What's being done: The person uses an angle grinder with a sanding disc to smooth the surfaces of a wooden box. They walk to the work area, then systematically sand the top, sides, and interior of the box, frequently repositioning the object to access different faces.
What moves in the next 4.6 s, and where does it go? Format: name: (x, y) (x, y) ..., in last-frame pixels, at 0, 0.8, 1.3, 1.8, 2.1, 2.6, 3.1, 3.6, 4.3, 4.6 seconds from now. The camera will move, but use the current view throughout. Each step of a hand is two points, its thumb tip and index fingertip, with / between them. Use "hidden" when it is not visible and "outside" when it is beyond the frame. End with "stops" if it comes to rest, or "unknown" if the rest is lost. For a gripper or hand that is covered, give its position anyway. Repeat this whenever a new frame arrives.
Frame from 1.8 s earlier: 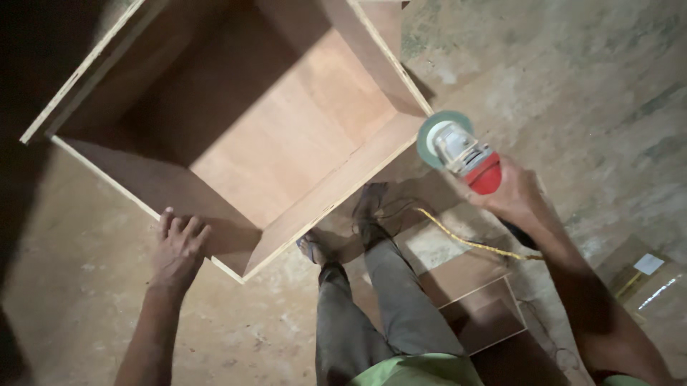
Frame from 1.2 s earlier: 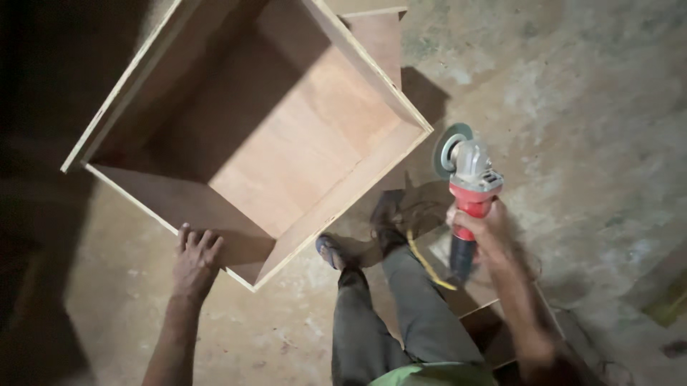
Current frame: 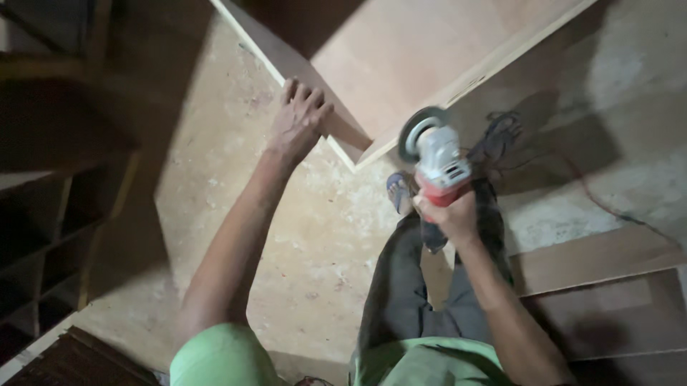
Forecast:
red and silver angle grinder: (440, 172) (472, 209) (685, 204) (647, 176) (500, 168) (418, 172) (459, 156) (446, 154) (599, 73) (593, 89)
open plywood drawer box: (381, 27) (375, 8) outside outside (436, 23) (430, 17) (426, 16) (434, 10) outside outside
left hand: (322, 120)/(327, 109) (361, 85)/(380, 61) (523, 47)/(517, 43) (366, 117)/(382, 109) (339, 100)/(337, 88) (354, 94)/(349, 86) (354, 100)/(348, 88) (347, 99)/(342, 94) (329, 111)/(332, 98) (328, 109)/(332, 98)
right hand: (421, 199)/(426, 183) (452, 239)/(462, 219) (630, 215)/(652, 203) (608, 213)/(644, 187) (512, 209)/(529, 165) (437, 204)/(446, 169) (467, 195)/(483, 155) (457, 190)/(473, 154) (600, 124)/(642, 76) (586, 137)/(629, 97)

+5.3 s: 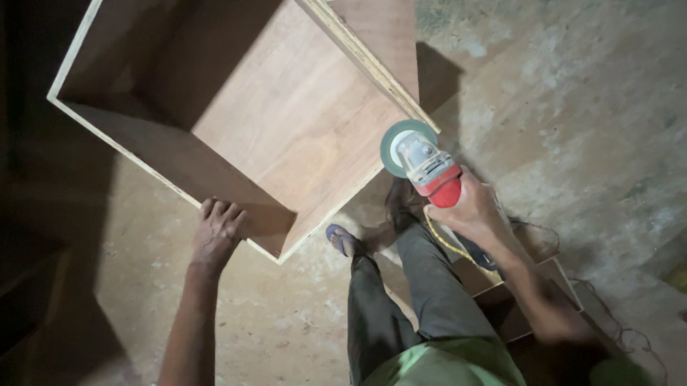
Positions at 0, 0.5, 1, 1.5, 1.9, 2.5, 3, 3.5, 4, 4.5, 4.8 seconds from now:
red and silver angle grinder: (427, 169) (386, 207) (415, 192) (418, 177) (387, 214) (414, 185) (384, 203) (322, 252) (319, 283) (407, 201) (406, 191)
open plywood drawer box: (247, 107) (247, 106) (252, 105) (251, 106) (252, 105) (243, 103) (249, 102) (261, 122) (256, 136) (249, 99) (246, 98)
left hand: (244, 231)/(244, 217) (242, 228)/(243, 217) (243, 230)/(243, 214) (242, 230)/(242, 216) (240, 228)/(243, 215) (236, 232)/(238, 217) (238, 222)/(237, 217) (244, 212)/(245, 205) (246, 206)/(245, 200) (235, 220)/(239, 212) (232, 226)/(237, 213)
right hand: (427, 206)/(447, 176) (395, 241)/(410, 214) (411, 228)/(425, 204) (417, 214)/(437, 182) (394, 247)/(407, 217) (398, 214)/(402, 194) (372, 232)/(378, 210) (313, 278)/(319, 256) (312, 311)/(317, 292) (393, 223)/(393, 197) (393, 211)/(394, 186)

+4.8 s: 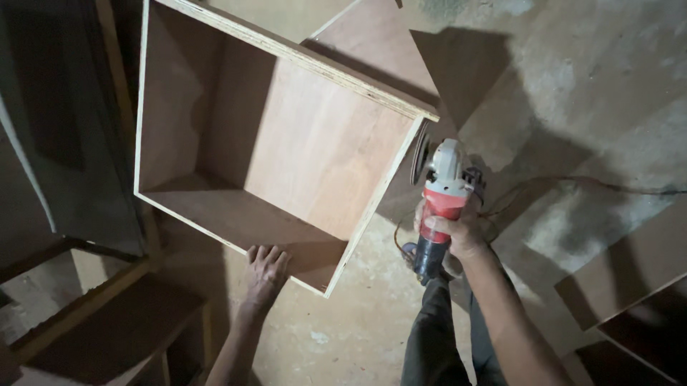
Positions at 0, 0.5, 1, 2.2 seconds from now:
red and silver angle grinder: (442, 198) (430, 212) (414, 276) (452, 251)
right hand: (430, 225)/(428, 195) (420, 238)/(419, 212) (408, 302)/(405, 279) (441, 287)/(438, 261)

